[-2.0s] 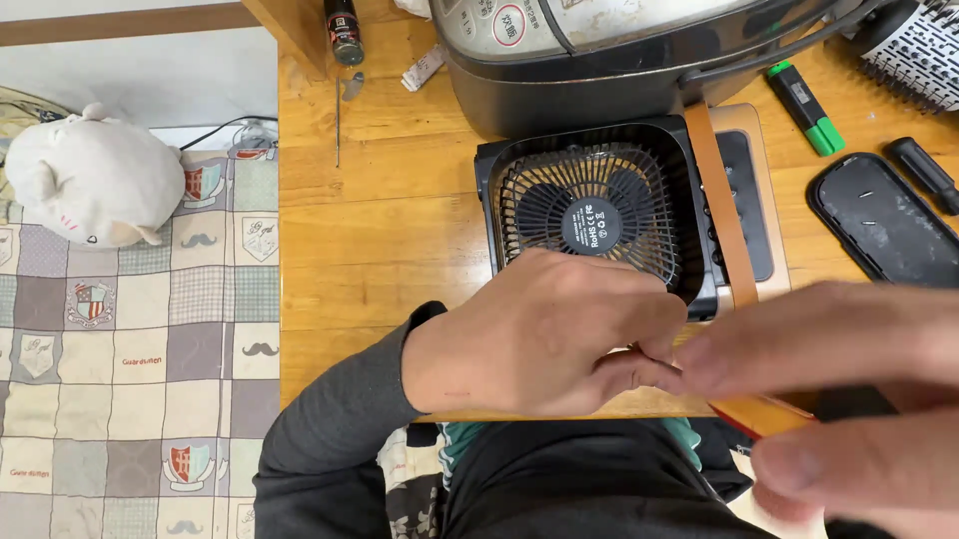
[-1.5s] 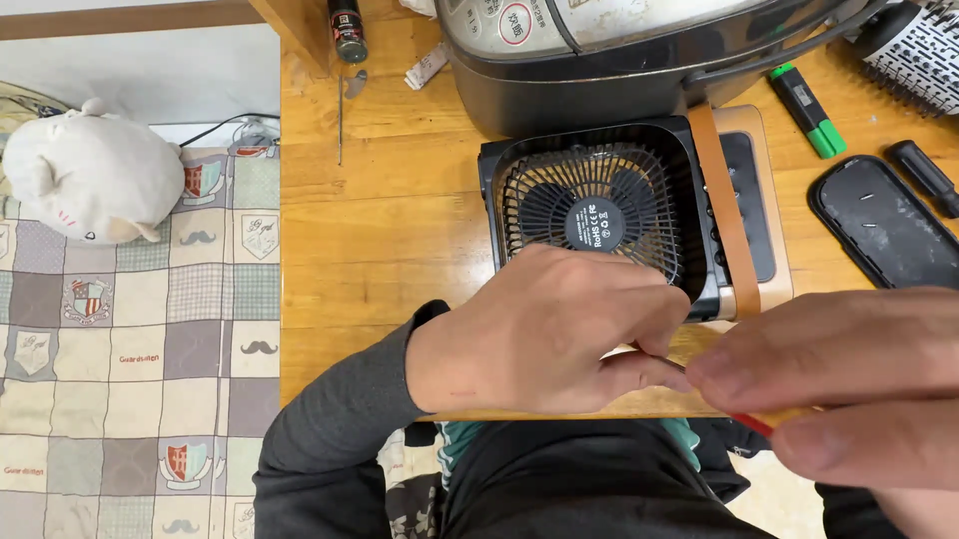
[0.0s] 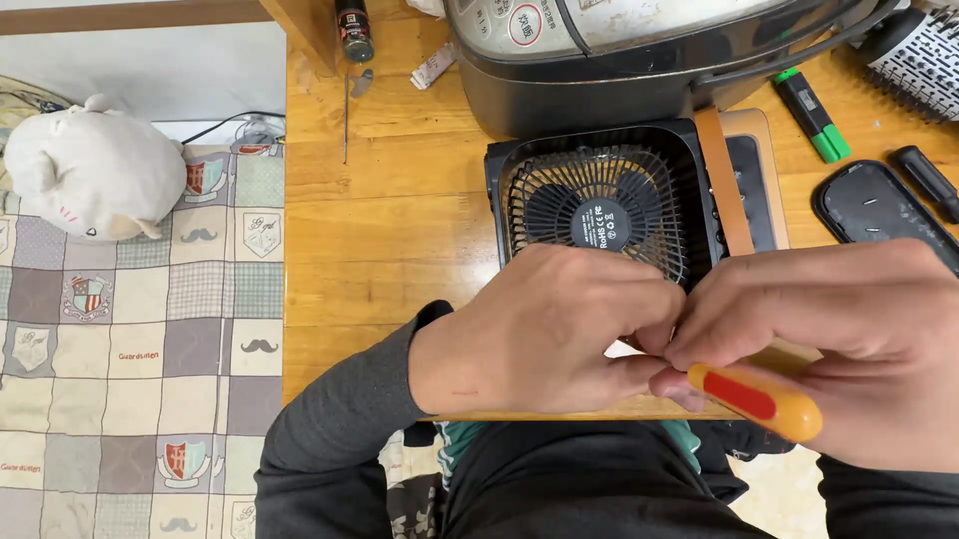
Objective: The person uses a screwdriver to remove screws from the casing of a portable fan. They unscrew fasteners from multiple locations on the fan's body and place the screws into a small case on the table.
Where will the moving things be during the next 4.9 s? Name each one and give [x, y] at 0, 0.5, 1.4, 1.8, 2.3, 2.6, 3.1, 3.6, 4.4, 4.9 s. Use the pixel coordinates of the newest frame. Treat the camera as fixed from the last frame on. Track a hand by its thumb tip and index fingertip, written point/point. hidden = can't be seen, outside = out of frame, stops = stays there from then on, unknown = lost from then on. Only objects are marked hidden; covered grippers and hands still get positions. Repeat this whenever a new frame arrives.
orange and red screwdriver: [719, 385] [718, 386] [715, 394] [714, 391] [715, 397] [719, 394] [718, 396] [721, 417] [729, 390] [831, 380]
left hand: [697, 384]/[628, 348] [684, 378]/[633, 356] [676, 372]/[620, 348] [664, 366]/[614, 348] [666, 363]/[612, 353] [675, 382]/[627, 352] [657, 358]/[610, 346] [609, 345]/[611, 352] [570, 331]/[612, 342] [574, 331]/[596, 338]
right hand: [657, 394]/[687, 377] [690, 376]/[650, 370] [675, 357]/[645, 379] [699, 360]/[637, 370] [657, 396]/[680, 378] [691, 377]/[651, 371] [665, 393]/[657, 392] [707, 366]/[648, 387] [689, 379]/[638, 360] [789, 323]/[711, 284]

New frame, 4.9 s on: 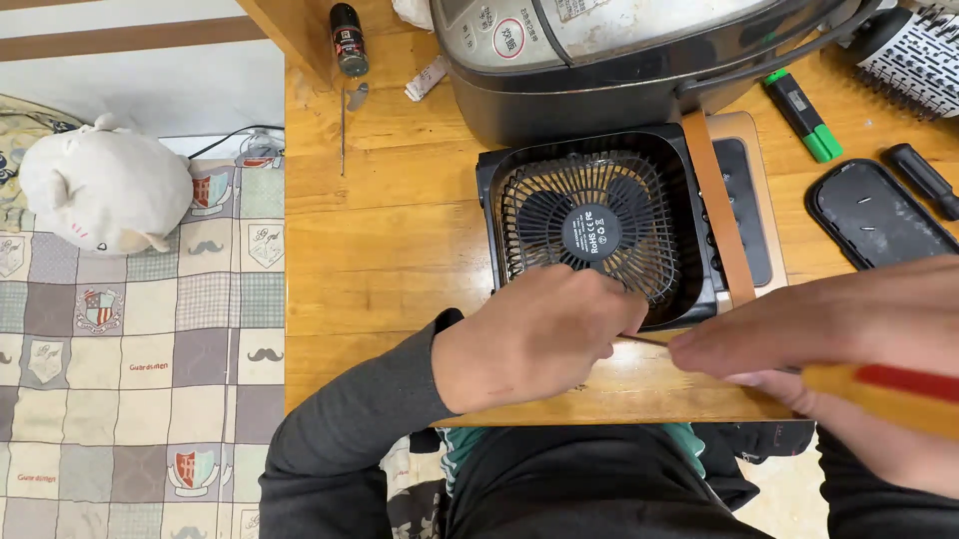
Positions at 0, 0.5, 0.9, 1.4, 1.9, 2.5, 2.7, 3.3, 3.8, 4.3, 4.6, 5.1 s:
orange and red screwdriver: [824, 379] [756, 321] [660, 333] [680, 397] [588, 421] [593, 421] hidden hidden hidden hidden hidden hidden
left hand: [569, 334]/[591, 341] [591, 311]/[600, 326] [537, 336]/[519, 348] [507, 325]/[495, 350] [512, 334]/[491, 354] [492, 509]/[583, 388] [521, 442]/[626, 452] [579, 478]/[576, 435] [499, 416]/[563, 447] [602, 463]/[571, 397] [588, 473]/[586, 387] [606, 468]/[588, 415]
right hand: [781, 323]/[703, 286] [846, 339]/[777, 301] [746, 351]/[678, 325] [601, 401]/[578, 395] [576, 394]/[538, 386] [562, 387]/[542, 370] [560, 384]/[544, 368] [525, 383]/[548, 373] [524, 424]/[549, 383] [531, 360]/[580, 367] [536, 382]/[551, 374] [556, 397]/[556, 383]

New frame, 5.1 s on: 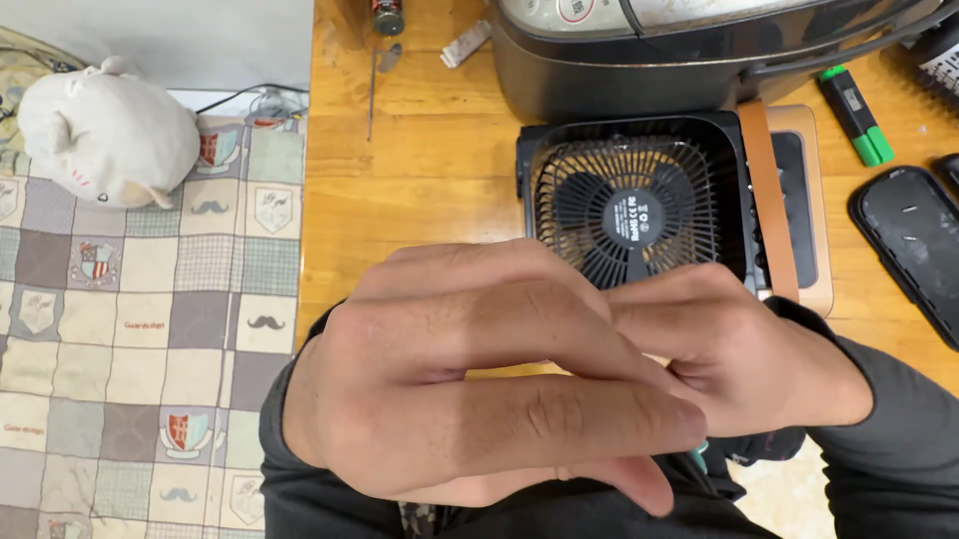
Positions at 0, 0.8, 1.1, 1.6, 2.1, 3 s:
orange and red screwdriver: hidden [623, 433] [629, 426] [626, 425] [615, 387] [678, 371]
left hand: [690, 469]/[690, 412] [676, 492]/[668, 400] [674, 506]/[673, 386] [676, 504]/[667, 389] [555, 228]/[536, 235] [503, 306]/[514, 324]
right hand: [605, 388]/[597, 374] [584, 383]/[572, 352] [551, 412]/[581, 388] [555, 346]/[596, 354] [581, 353]/[526, 351] [620, 352]/[568, 353]

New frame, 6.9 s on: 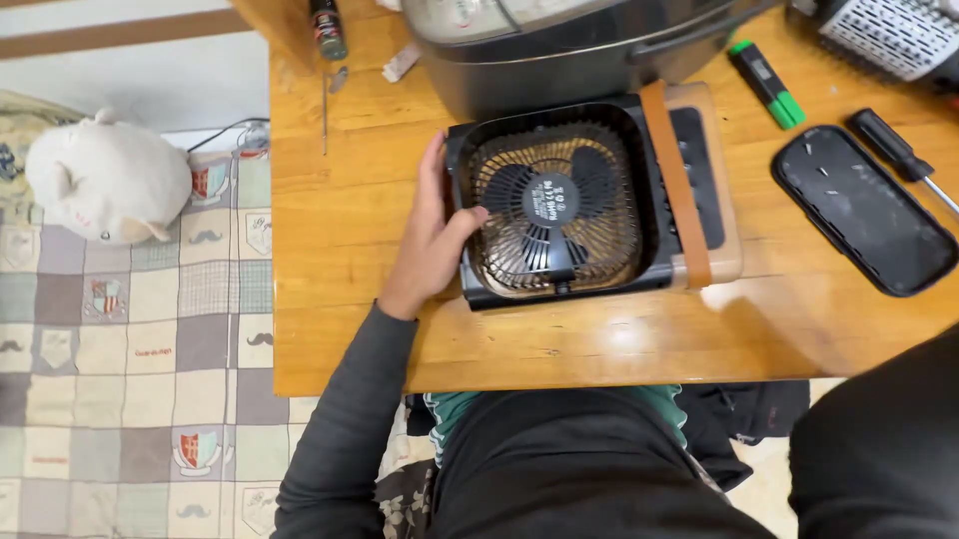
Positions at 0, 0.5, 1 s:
orange and red screwdriver: hidden [715, 266] [643, 259]
black portable fan with brown strap: [587, 198] [518, 285] [457, 252]
left hand: [485, 210]/[441, 129] [441, 335]/[357, 271] [393, 370]/[349, 325]

